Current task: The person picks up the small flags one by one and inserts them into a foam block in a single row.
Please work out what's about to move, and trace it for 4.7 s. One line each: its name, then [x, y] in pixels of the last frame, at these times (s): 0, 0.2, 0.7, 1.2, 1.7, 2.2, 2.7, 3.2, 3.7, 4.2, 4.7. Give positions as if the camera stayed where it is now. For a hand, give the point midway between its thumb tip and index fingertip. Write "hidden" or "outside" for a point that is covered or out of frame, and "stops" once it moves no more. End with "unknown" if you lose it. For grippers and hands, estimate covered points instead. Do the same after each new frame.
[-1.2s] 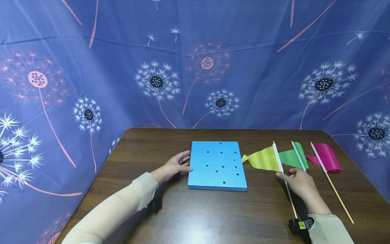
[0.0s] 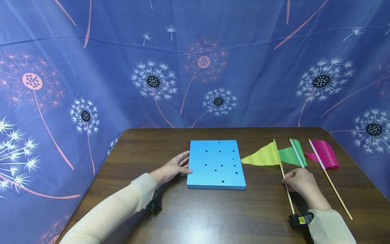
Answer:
yellow flag on a stick: [275, 159] [276, 159] [280, 152] [282, 144] [279, 142] [279, 138] [279, 132] [279, 124] [278, 119] [281, 120] [278, 117]
right hand: [291, 183] [291, 183] [291, 173] [286, 165] [283, 162] [282, 157] [281, 149] [277, 143] [275, 138] [277, 137] [272, 132]

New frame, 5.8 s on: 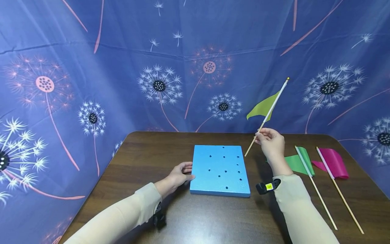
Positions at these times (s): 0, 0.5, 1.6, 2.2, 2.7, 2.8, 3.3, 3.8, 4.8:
yellow flag on a stick: [268, 113] [263, 115] [256, 116] [252, 117] stops
right hand: [262, 133] [258, 134] [252, 135] [249, 137] [249, 138] [249, 138] [254, 136] [260, 136] [265, 139]

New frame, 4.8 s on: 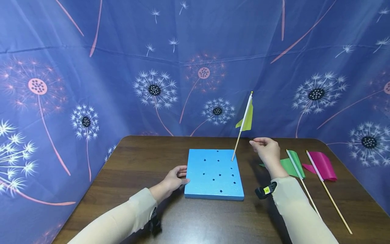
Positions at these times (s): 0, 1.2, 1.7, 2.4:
right hand: [258, 142] [286, 154] [292, 158] [307, 167]

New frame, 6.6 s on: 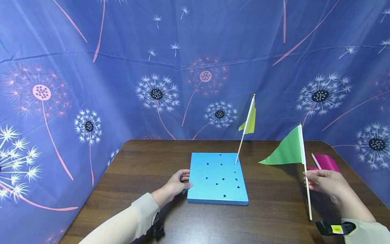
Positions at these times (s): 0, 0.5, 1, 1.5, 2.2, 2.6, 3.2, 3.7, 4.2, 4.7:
green flag on a stick: [299, 156] [299, 152] [294, 147] [283, 139] [276, 133] [270, 129] [263, 124] [254, 118] [248, 112] [240, 110]
right hand: [309, 177] [308, 172] [302, 168] [292, 160] [284, 152] [277, 148] [268, 142] [259, 137] [250, 130] [243, 127]

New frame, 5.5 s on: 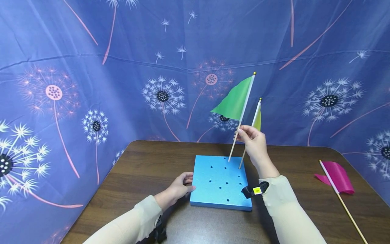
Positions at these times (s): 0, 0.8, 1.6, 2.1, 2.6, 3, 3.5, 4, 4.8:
green flag on a stick: [239, 114] [233, 112] [222, 116] [216, 120] [214, 123] [212, 125] [209, 128] stops
right hand: [243, 129] [236, 129] [225, 131] [220, 134] [218, 137] [216, 140] stops

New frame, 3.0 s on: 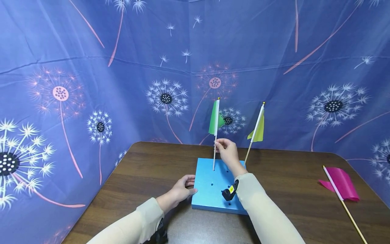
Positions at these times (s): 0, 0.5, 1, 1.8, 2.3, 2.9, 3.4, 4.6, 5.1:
right hand: [219, 143] [217, 145] [217, 145] [218, 145] [222, 143] [232, 144] [240, 147] [272, 154] [288, 157]

